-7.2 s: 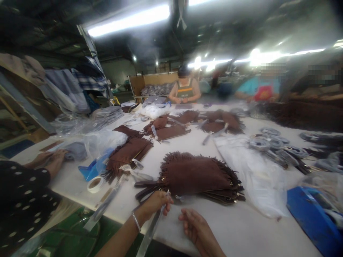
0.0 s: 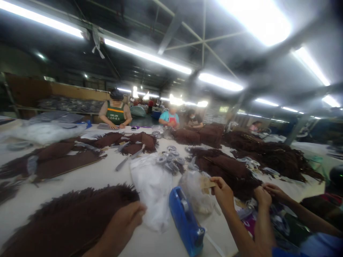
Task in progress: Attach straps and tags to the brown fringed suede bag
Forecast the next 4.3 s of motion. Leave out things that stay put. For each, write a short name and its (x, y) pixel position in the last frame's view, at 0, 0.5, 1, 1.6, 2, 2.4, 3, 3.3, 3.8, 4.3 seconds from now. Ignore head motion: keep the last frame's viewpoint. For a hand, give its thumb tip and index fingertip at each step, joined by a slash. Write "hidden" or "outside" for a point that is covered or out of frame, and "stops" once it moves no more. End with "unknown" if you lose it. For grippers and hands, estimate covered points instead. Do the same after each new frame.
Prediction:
brown paper hang tag: (207, 184) (193, 191) (135, 202) (103, 244) outside hidden hidden hidden hidden hidden
left hand: (145, 209)/(148, 214) (189, 196)/(191, 197) (139, 199)/(142, 210) outside outside outside outside outside outside unknown
right hand: (212, 181)/(209, 180) (202, 188)/(200, 184) (192, 189)/(192, 184) (107, 237)/(111, 247) outside outside outside outside outside outside

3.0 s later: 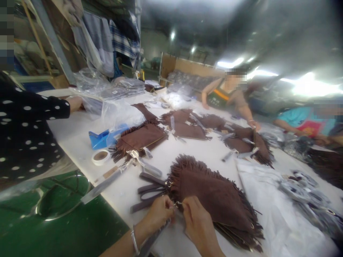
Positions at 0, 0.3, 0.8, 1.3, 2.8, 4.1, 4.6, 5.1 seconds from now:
plastic-wrapped wrist strap: (152, 239) (157, 236) (164, 232) hidden (160, 230) (159, 234) (154, 244) (154, 248)
left hand: (175, 211)/(172, 209) (172, 212)/(173, 210) (173, 199)/(174, 205) unknown
right hand: (187, 205)/(184, 210) (186, 206)/(184, 211) (184, 206)/(179, 210) (185, 213)/(179, 211) (181, 200)/(177, 200) (181, 199)/(179, 202) (181, 209)/(177, 210) (173, 228)/(178, 216)

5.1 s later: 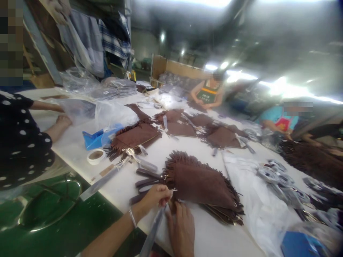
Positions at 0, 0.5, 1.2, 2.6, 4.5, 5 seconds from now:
brown fringed suede bag: (203, 186) (203, 186) (203, 186) (203, 186) (202, 176) (139, 130)
plastic-wrapped wrist strap: (154, 230) (157, 225) (154, 221) hidden (170, 186) (122, 168)
left hand: (172, 192)/(170, 199) (170, 201)/(176, 191) (168, 205)/(174, 193) (161, 195)/(164, 197) (189, 158)/(189, 157) (140, 132)/(135, 133)
right hand: (170, 214)/(174, 203) (177, 210)/(173, 207) (176, 203)/(172, 201) (172, 200)/(175, 204) unknown

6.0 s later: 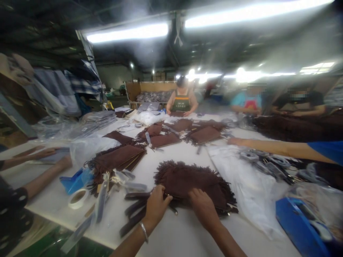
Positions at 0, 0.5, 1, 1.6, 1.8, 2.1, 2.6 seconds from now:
brown fringed suede bag: (193, 184) (192, 188) (190, 190) (191, 190) (189, 190) (191, 188) (193, 184)
left hand: (170, 198)/(167, 193) (170, 194)/(167, 192) (169, 203)/(166, 205) (162, 201)/(159, 206) (164, 205)/(165, 195) (169, 200)/(172, 199) (175, 193)/(176, 189)
right hand: (193, 197)/(189, 196) (193, 201)/(190, 201) (171, 211)/(172, 212) (194, 214)/(195, 217) (193, 210)/(193, 204) (181, 202)/(179, 200) (185, 187)/(184, 190)

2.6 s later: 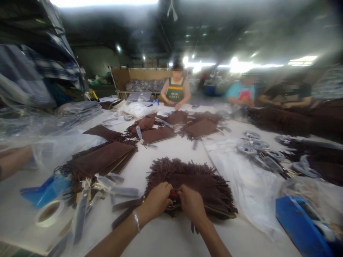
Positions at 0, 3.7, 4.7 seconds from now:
brown fringed suede bag: (190, 187) (206, 184) (206, 184)
right hand: (182, 191)/(181, 195) outside outside

